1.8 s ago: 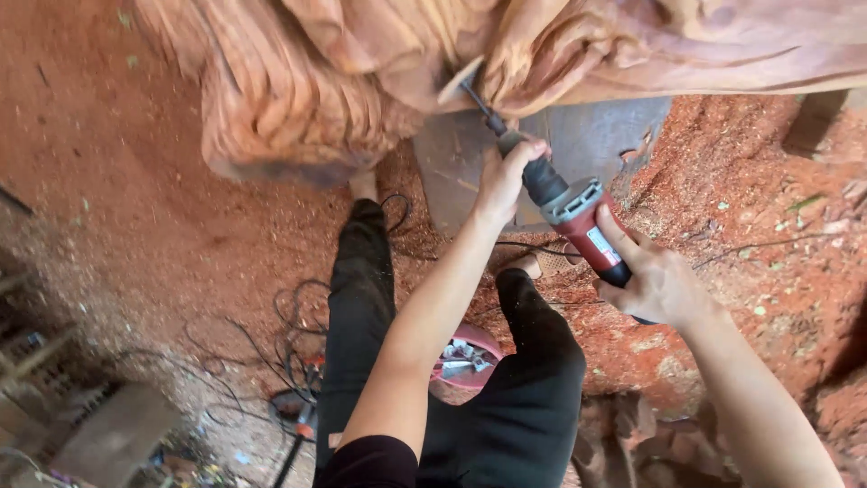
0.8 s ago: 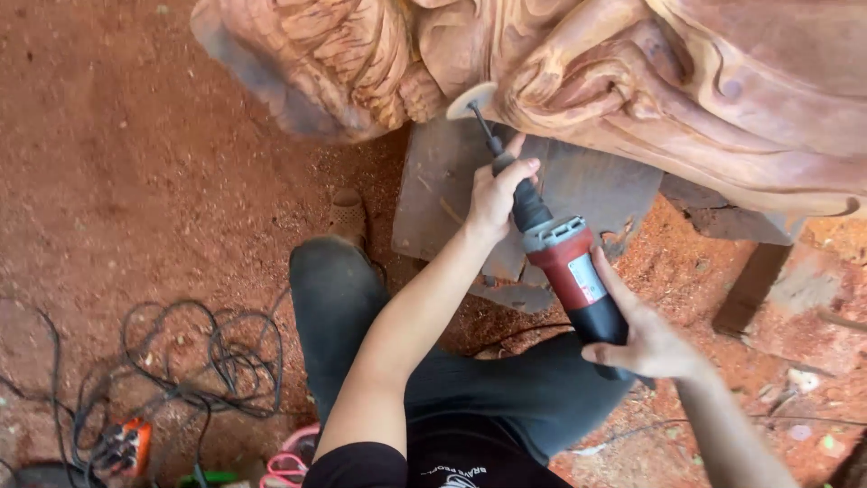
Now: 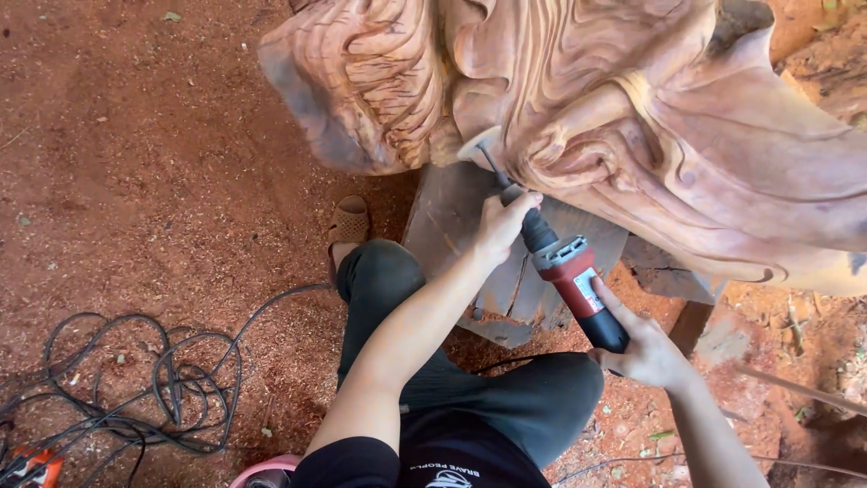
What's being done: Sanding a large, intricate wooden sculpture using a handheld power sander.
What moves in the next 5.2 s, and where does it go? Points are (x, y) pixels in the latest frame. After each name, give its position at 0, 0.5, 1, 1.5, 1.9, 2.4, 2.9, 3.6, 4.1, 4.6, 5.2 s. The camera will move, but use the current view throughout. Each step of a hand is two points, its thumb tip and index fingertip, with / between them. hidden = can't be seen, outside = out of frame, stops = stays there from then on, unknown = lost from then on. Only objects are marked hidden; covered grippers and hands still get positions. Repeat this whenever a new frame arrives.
red and black power sander: (559, 256) (551, 263) (546, 274) (545, 281) (556, 263) (573, 271) (560, 255) (532, 262) (531, 271) (528, 310) (541, 212)
left hand: (541, 198)/(537, 208) (535, 204)/(529, 190) (530, 218)/(523, 197) (528, 223)/(524, 207) (538, 200)/(537, 204) (544, 213)/(550, 202) (541, 193)/(544, 202) (516, 205)/(510, 184) (523, 207)/(527, 200) (533, 249)/(539, 242) (535, 132)/(529, 148)
right hand: (589, 364)/(592, 284) (577, 376)/(580, 296) (567, 382)/(570, 304) (569, 396)/(573, 312) (576, 370)/(586, 290) (619, 389)/(607, 298) (589, 366)/(591, 285) (558, 372)/(562, 296) (561, 359)/(567, 316) outside/(775, 420) (542, 334)/(578, 251)

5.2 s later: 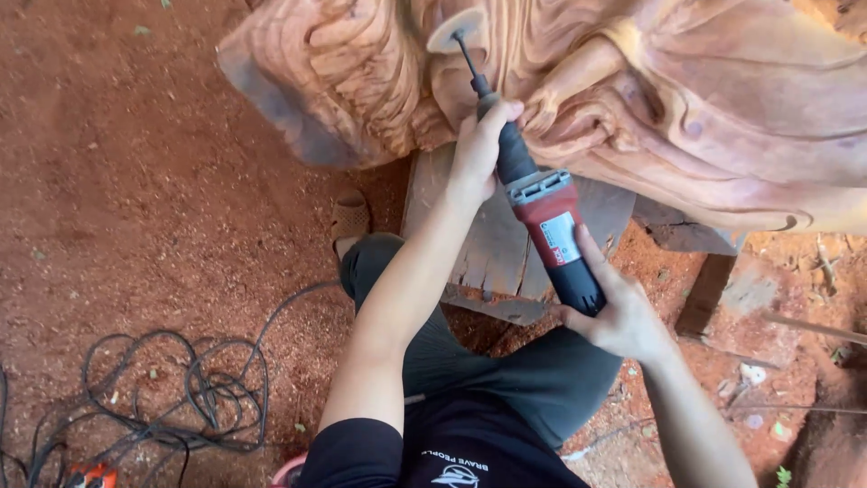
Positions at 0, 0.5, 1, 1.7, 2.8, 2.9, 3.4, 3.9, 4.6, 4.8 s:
red and black power sander: (539, 190) (547, 194) (534, 193) (533, 213) (530, 240) (522, 229) (532, 250) (541, 258) stops
left hand: (523, 105)/(520, 122) (518, 113)/(505, 95) (506, 115)/(500, 96) (522, 142)/(513, 151) (517, 171)/(512, 183) (508, 166)/(506, 175) (521, 185)/(514, 184) (527, 193)/(512, 174) (517, 199)/(509, 181) (518, 197)/(511, 181)
right hand: (553, 316)/(583, 226) (565, 314)/(590, 231) (558, 311)/(577, 230) (548, 333)/(573, 250) (540, 339)/(561, 261) (539, 332)/(559, 256) (545, 350)/(563, 273) (555, 354)/(571, 279) (555, 358)/(567, 286) (557, 359)/(570, 287)

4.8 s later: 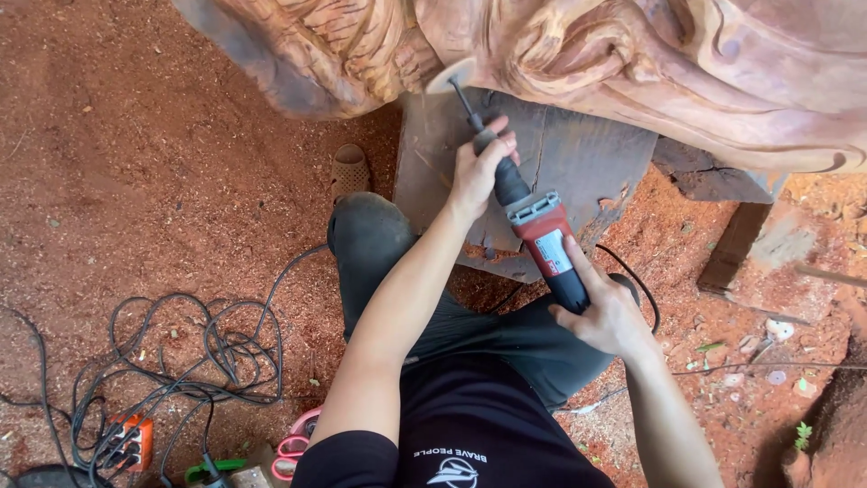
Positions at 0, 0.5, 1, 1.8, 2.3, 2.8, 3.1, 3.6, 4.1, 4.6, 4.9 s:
red and black power sander: (532, 209) (543, 213) (552, 215) (481, 187) (466, 200) (473, 235) (435, 183) (382, 149) (415, 155) (425, 118) (422, 85)
left hand: (512, 141)/(508, 124) (527, 143)/(527, 126) (534, 144)/(540, 133) (453, 119)/(435, 113) (440, 131)/(436, 136) (449, 168)/(446, 173) (382, 109)/(390, 109) (328, 92)/(346, 103) (370, 96)/(378, 102) (367, 66)/(379, 70) (348, 34)/(370, 47)
right hand: (554, 316)/(569, 239) (556, 323)/(578, 246) (570, 327)/(586, 252) (507, 290)/(527, 204) (510, 298)/(510, 215) (548, 478)/(524, 440) (495, 287)/(474, 190) (452, 245)/(407, 156) (474, 259)/(442, 164) (519, 210)/(455, 115) (534, 178)/(464, 76)

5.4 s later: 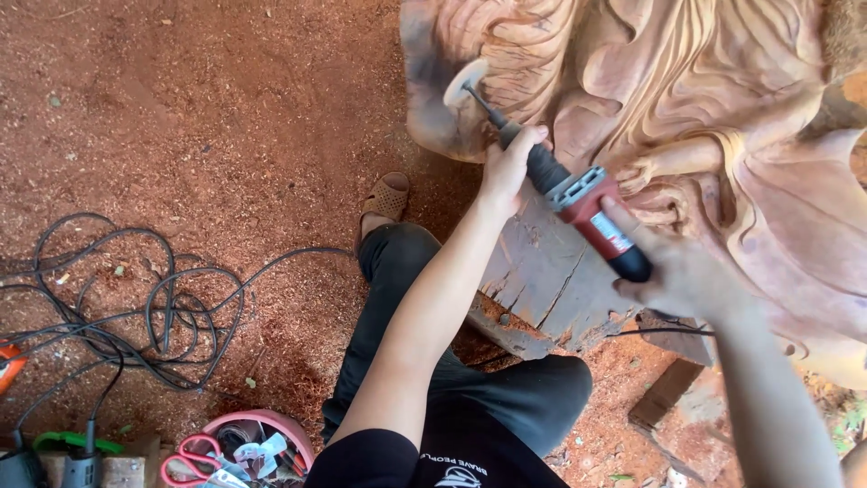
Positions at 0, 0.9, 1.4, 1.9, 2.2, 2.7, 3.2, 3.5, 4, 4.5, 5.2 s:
red and black power sander: (576, 190) (534, 221) (569, 215) (546, 224) (542, 230) (548, 219) (539, 206) (510, 198) (542, 184) (559, 188) (589, 187)
left hand: (541, 131)/(540, 138) (546, 159)/(532, 148) (589, 152)/(569, 158) (552, 162)/(533, 162) (550, 167)/(535, 175) (558, 156)/(542, 158) (555, 141)/(536, 132) (527, 131)/(516, 125) (557, 109)/(547, 104) (580, 116)/(567, 109) (607, 116)/(581, 121)
right hand: (619, 292)/(606, 199) (526, 314)/(552, 238) (549, 308)/(583, 235) (538, 321)/(562, 243) (535, 321)/(559, 245) (535, 312)/(563, 235) (520, 296)/(553, 225) (498, 291)/(528, 219) (524, 279)/(563, 204) (536, 283)/(576, 207) (570, 288)/(608, 206)

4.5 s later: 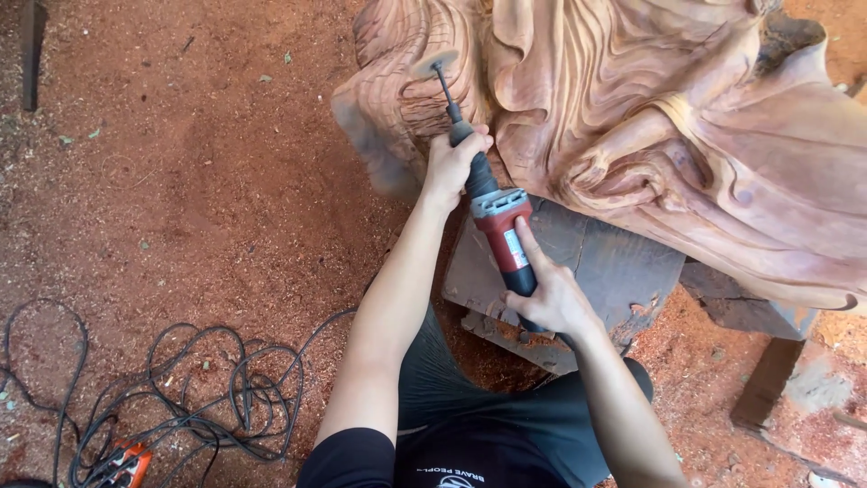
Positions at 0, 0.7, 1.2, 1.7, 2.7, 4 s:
red and black power sander: (500, 205) (524, 196) (518, 226) (522, 252) (514, 261) (533, 275)
left hand: (495, 137)/(490, 134) (513, 131)/(502, 140) (506, 168)/(497, 179) (509, 197)/(503, 208) (494, 213)/(490, 223) (501, 233)/(508, 233)
right hand: (503, 297)/(520, 217) (538, 295)/(549, 208) (536, 323)/(542, 242) (544, 344)/(546, 264) (547, 347)/(536, 270) (578, 355)/(551, 281)

